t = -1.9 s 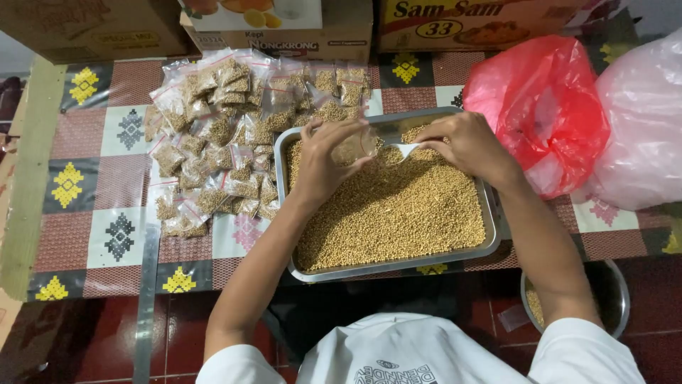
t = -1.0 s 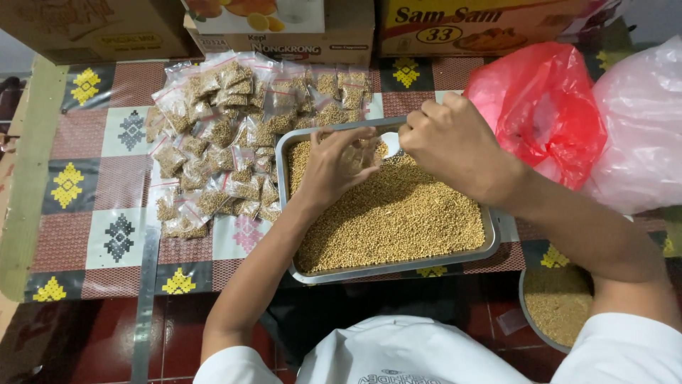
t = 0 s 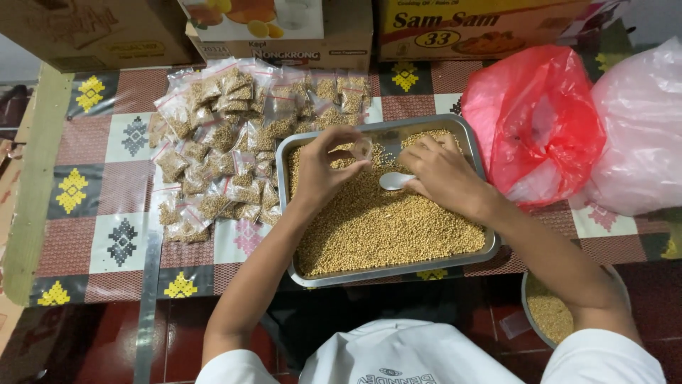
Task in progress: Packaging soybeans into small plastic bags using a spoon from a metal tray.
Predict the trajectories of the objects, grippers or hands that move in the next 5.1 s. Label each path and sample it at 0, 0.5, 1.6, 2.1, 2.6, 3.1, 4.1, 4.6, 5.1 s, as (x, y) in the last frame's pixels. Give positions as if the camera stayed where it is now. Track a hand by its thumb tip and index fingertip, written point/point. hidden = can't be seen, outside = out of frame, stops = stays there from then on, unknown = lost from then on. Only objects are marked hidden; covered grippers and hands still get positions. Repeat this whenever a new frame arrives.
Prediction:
small clear zip bag: (355, 154) (370, 157) (378, 173) (383, 183) (385, 191) hidden hidden (239, 126) (239, 126)
small clear zip bag: hidden hidden hidden hidden hidden hidden (535, 64) (419, 122) (413, 143)
left hand: (371, 161)/(359, 130) (367, 152)/(361, 141) (373, 163)/(368, 144) (374, 186)/(371, 172) (375, 195)/(373, 178) (264, 112)/(256, 101) (232, 102)/(232, 98) (336, 129)/(341, 127) (409, 163)/(411, 145)
right hand: (405, 178)/(404, 163) (386, 152)/(381, 148) (385, 165)/(387, 164) (396, 149)/(393, 163) (390, 172)/(394, 186) (563, 111)/(546, 116) (548, 74)/(547, 64) (427, 128)/(432, 125) (398, 150)/(405, 155)

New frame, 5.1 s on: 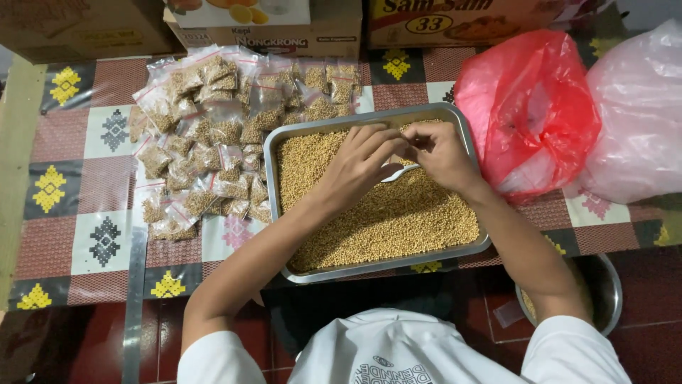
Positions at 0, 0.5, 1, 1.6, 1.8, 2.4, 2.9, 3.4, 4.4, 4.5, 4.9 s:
white plastic spoon: (401, 173) (401, 173) (401, 173) (401, 173) (401, 173) (401, 173) (401, 173) (401, 173) (401, 174) (402, 176) (412, 141)
small clear zip bag: (405, 139) (383, 145) (389, 161) (393, 169) (399, 169) (398, 166) (397, 166) (397, 168) (359, 134) stops
left hand: (402, 159)/(403, 140) (388, 164)/(387, 153) (384, 169)/(389, 160) (400, 180)/(404, 156) (394, 168)/(397, 159) (387, 163)/(394, 167) (389, 165)/(394, 165) (390, 171)/(395, 168) (365, 139)/(363, 120) stops
right hand: (390, 146)/(397, 151) (392, 153)/(398, 157) (392, 164)/(394, 165) (392, 163)/(400, 164) (390, 160)/(399, 164) (392, 158)/(402, 164) (391, 156)/(401, 162) (387, 168)/(406, 176) (417, 174)/(414, 168) (418, 174)/(416, 168) (425, 133)/(426, 130)

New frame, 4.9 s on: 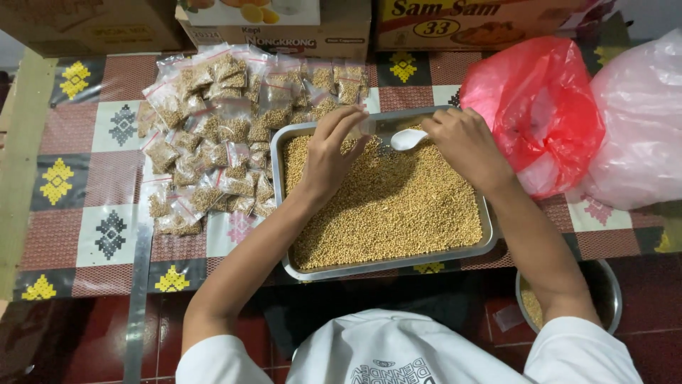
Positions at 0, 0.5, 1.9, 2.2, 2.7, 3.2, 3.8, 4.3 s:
white plastic spoon: (417, 137) (397, 165) (413, 134) (410, 133) (421, 138) (397, 161) stops
small clear zip bag: (361, 126) (359, 126) (369, 149) (369, 147) (365, 145) (373, 148) (378, 151) (384, 153)
left hand: (368, 133)/(368, 113) (368, 132)/(366, 112) (383, 157)/(384, 125) (383, 157)/(384, 125) (378, 153)/(379, 127) (383, 156)/(379, 128) (382, 156)/(378, 127) (380, 156)/(377, 134)
right hand: (429, 129)/(430, 126) (402, 160)/(407, 159) (432, 124)/(439, 122) (426, 110)/(442, 117) (449, 125)/(448, 124) (391, 169)/(392, 146) (376, 172)/(380, 153) (382, 169)/(379, 162)

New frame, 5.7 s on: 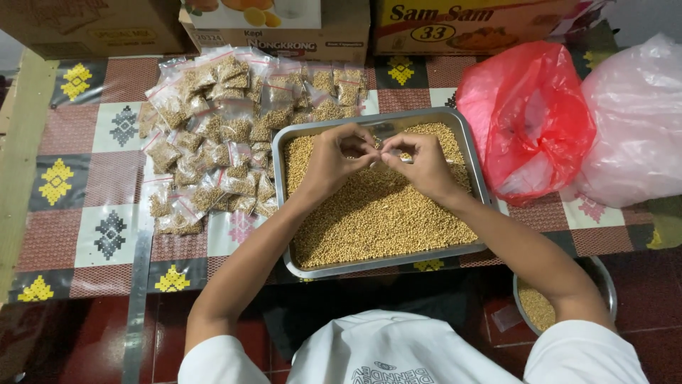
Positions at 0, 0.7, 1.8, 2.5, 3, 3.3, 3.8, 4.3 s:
small clear zip bag: (378, 153) (382, 146) hidden hidden (195, 94) stops
small clear zip bag: hidden hidden hidden (522, 96) (391, 133) (382, 126) (379, 132) (394, 138)
left hand: (377, 158)/(375, 142) (383, 157)/(377, 131) (190, 85)/(191, 82) (211, 69)/(212, 68) (393, 148)/(394, 121) (379, 133)/(376, 122) (381, 142)/(380, 132) (393, 148)/(395, 133)
right hand: (381, 157)/(383, 153) (392, 147)/(393, 146) (532, 118)/(527, 111) (541, 85)/(539, 76) (397, 129)/(396, 123) (403, 126)/(398, 123) (400, 141)/(397, 136) (403, 143)/(405, 142)

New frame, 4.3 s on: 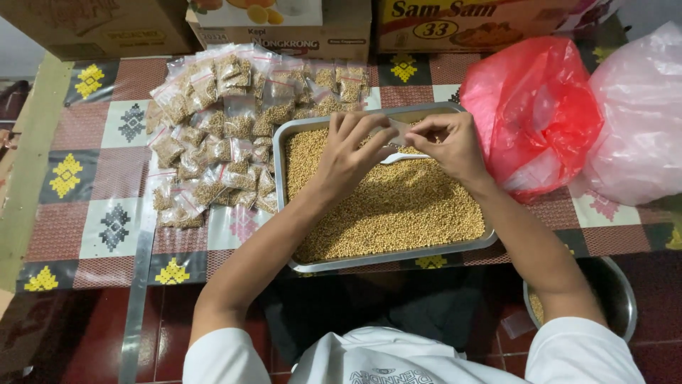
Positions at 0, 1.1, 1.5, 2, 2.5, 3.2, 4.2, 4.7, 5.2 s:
white plastic spoon: (401, 157) (401, 157) (401, 157) (401, 157) (401, 157) hidden (397, 160) (393, 143) (403, 144)
small clear zip bag: (399, 132) (399, 130) (396, 129) (396, 139) (401, 141) (406, 145) (364, 120) (361, 120) (368, 128)
left hand: (397, 143)/(398, 127) (388, 145)/(397, 134) (394, 153)/(396, 152) (394, 156)/(392, 154) (401, 149)/(405, 132) (400, 153)/(405, 138) (371, 127)/(366, 105) (368, 128)/(364, 104) (375, 137)/(374, 111)
right hand: (407, 138)/(409, 137) (394, 146)/(399, 142) (399, 146)/(399, 145) (394, 145)/(398, 148) (403, 134)/(400, 142) (389, 147)/(393, 139) (417, 156)/(415, 152) (410, 138)/(399, 133) (427, 138)/(420, 138)

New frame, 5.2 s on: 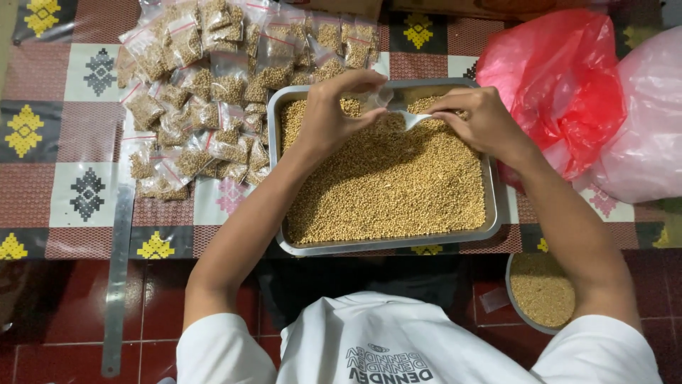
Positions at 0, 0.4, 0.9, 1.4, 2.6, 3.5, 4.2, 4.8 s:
white plastic spoon: (410, 118) (440, 109) (426, 111) (420, 106) (458, 119) (414, 130) (416, 114) (425, 128)
small clear zip bag: (376, 98) (378, 114) (378, 119) (383, 119) hidden (365, 109) (366, 122) (364, 117)
left hand: (382, 108)/(386, 79) (390, 125)/(396, 95) (395, 128)/(400, 98) (393, 128)/(397, 97) (392, 136)/(390, 133) (372, 126)/(377, 94) (376, 138)/(386, 105) (376, 132)/(382, 99)
right hand: (437, 113)/(429, 112) (475, 101)/(465, 98) (463, 90)/(444, 91) (461, 93)/(466, 87) (482, 123)/(484, 121) (436, 119)/(435, 122) (448, 98)/(448, 102) (452, 120)/(451, 112)

